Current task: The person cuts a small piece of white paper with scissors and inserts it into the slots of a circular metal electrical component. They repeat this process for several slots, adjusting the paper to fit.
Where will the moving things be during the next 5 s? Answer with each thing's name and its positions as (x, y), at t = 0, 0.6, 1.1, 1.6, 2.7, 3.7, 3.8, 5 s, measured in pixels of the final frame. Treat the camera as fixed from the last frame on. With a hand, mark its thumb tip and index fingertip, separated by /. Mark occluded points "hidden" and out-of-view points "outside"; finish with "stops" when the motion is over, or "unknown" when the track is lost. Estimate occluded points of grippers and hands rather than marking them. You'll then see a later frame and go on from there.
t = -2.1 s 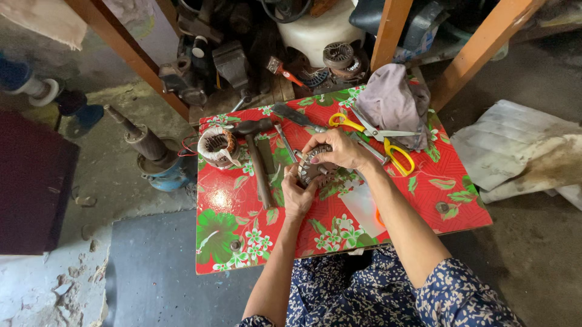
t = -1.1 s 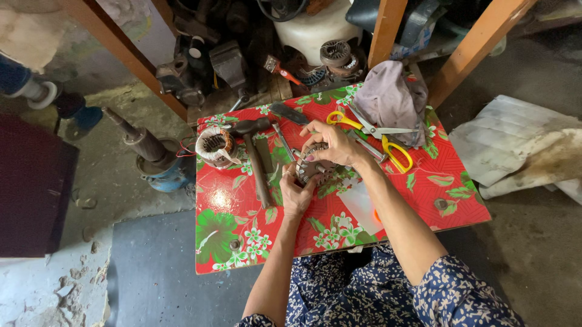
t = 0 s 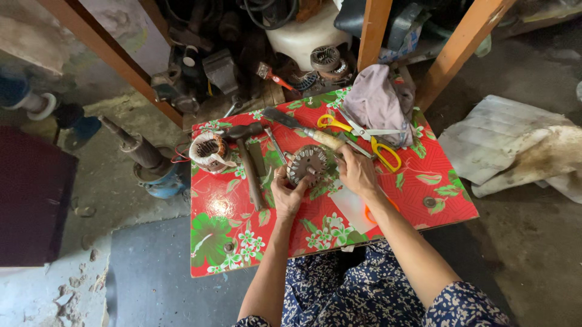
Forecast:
left hand: (309, 179)/(299, 170) (307, 177)/(297, 171) (309, 160)/(293, 145) (315, 161)/(308, 135) (306, 162)/(290, 144) (310, 161)/(303, 156) (307, 159)/(298, 154) (312, 159)/(298, 147)

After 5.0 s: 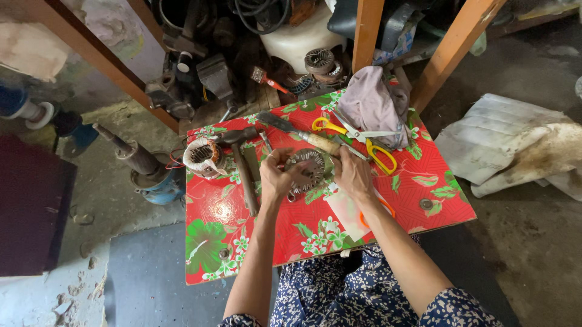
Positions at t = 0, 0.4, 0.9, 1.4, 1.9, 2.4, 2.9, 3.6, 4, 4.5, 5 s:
white paper sheet: (346, 215) (346, 215) (346, 215) (346, 215) (346, 215) (346, 215) (346, 215) (346, 215) (346, 215) (346, 215) (347, 191)
tiny white paper slot insert: hidden hidden hidden hidden hidden hidden hidden (354, 170) (366, 161) stops
left hand: (305, 162)/(291, 150) (300, 163)/(292, 158) (303, 163)/(293, 157) (301, 160)/(293, 158) (299, 163)/(292, 158) (300, 165)/(293, 160) (300, 165)/(293, 159) (303, 169)/(281, 154) (330, 200)/(316, 194) (339, 207)/(321, 181) (341, 184)/(331, 165)
right hand: (339, 160)/(339, 153) (339, 162)/(337, 152) (335, 162)/(340, 156) (335, 160)/(340, 158) (303, 165)/(302, 160) (301, 162)/(297, 159) (301, 163)/(302, 161) (354, 170)/(353, 162) (368, 161)/(369, 159) stops

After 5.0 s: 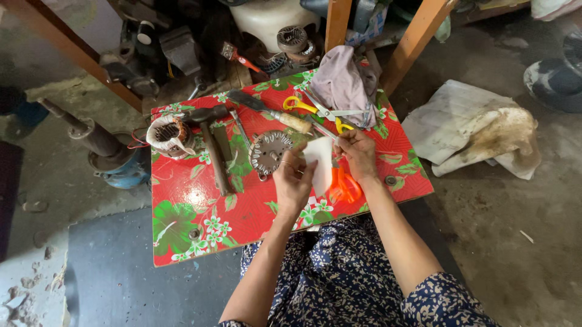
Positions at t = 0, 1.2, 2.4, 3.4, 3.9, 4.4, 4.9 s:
white paper sheet: (318, 163) (326, 150) (324, 139) (325, 143) stops
tiny white paper slot insert: (337, 141) (335, 170) (323, 169) (319, 172) stops
left hand: (314, 163)/(305, 144) (317, 164)/(295, 145) (318, 165)/(319, 172) stops
right hand: (340, 139)/(341, 138) (336, 171)/(337, 163) (328, 169)/(348, 154) (325, 171)/(350, 151) (324, 170)/(346, 154) stops

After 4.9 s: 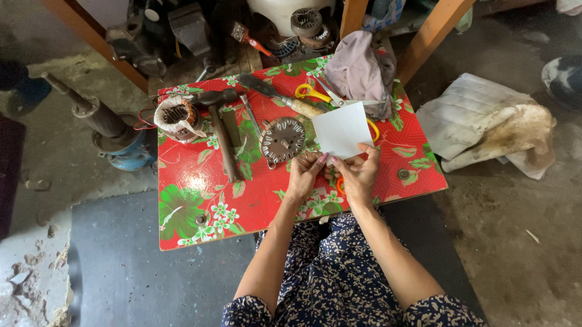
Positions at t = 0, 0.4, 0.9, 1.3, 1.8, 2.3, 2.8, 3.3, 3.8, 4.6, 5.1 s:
white paper sheet: (342, 131) (341, 130) (343, 130) (346, 129) (344, 129) (335, 126) (334, 124) stops
orange-handled scissors: (341, 184) (341, 184) (341, 184) (341, 184) (341, 184) (343, 176) (346, 178) (365, 201) (343, 182) stops
left hand: (325, 156)/(331, 161) (326, 158)/(329, 164) (327, 158)/(330, 164) (331, 160)/(334, 159) (327, 157)/(328, 159) (321, 153)/(320, 155) (320, 151)/(319, 152) stops
right hand: (334, 158)/(357, 145) (336, 158)/(356, 145) (335, 160)/(355, 145) (335, 160)/(356, 146) (335, 159)/(356, 145) (340, 174)/(350, 164) (347, 192)/(357, 170) (370, 212)/(368, 195) (352, 193)/(345, 195) (349, 192)/(342, 188) (349, 191)/(344, 189)

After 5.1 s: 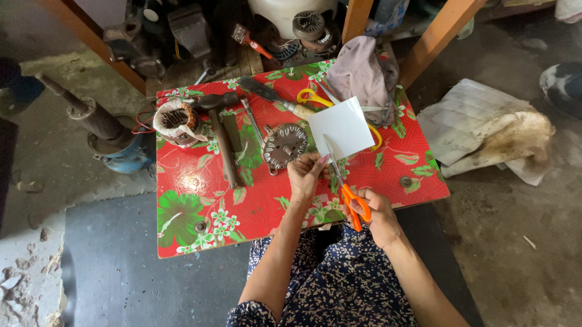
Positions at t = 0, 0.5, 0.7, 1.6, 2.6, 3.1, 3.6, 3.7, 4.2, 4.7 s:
white paper sheet: (341, 129) (343, 131) (343, 130) (342, 131) (341, 133) (342, 137) stops
left hand: (324, 158)/(325, 159) (325, 158)/(326, 159) (325, 157)/(326, 159) (325, 156)/(325, 155) (318, 148)/(322, 150) (321, 150)/(323, 155) (322, 151)/(325, 156) (322, 151)/(325, 155) (317, 146)/(321, 151) (318, 148)/(322, 154)
right hand: (355, 201)/(348, 199) (352, 201)/(345, 199) (352, 200)/(346, 201) (351, 210)/(353, 200) (355, 213)/(353, 205) (346, 213)/(346, 204) (346, 211)/(347, 202) (349, 208)/(348, 200) (354, 209)/(352, 202) (350, 214)/(350, 205)

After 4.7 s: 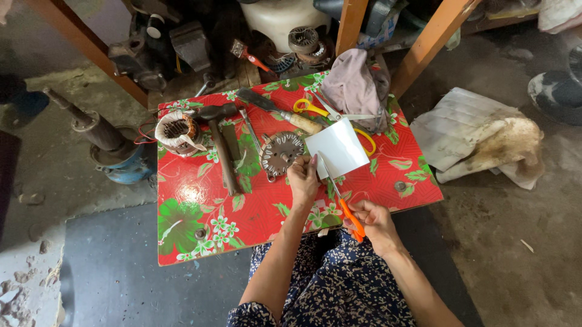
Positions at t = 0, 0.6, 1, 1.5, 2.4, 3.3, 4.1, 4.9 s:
white paper sheet: (337, 149) (343, 152) (343, 152) (343, 154) (347, 158) (350, 165) (345, 171) (345, 171)
orange-handled scissors: (343, 202) (341, 201) (342, 200) (342, 199) (340, 194) (340, 192) (354, 184) (360, 173)
narrow white paper strip: hidden hidden hidden hidden hidden (321, 156) (329, 151) (309, 170)
left hand: (315, 156)/(319, 162) (317, 158)/(321, 165) (319, 158)/(323, 165) (319, 159)/(323, 166) (321, 161)/(322, 170) (323, 163)/(325, 171) (328, 157)/(327, 154) (309, 181)/(305, 170)
right hand: (348, 220)/(348, 211) (347, 218)/(347, 209) (350, 215)/(348, 207) (349, 213)/(348, 207) (342, 208)/(343, 200) (340, 204)/(340, 197) (360, 191)/(357, 179) (323, 186)/(326, 179)

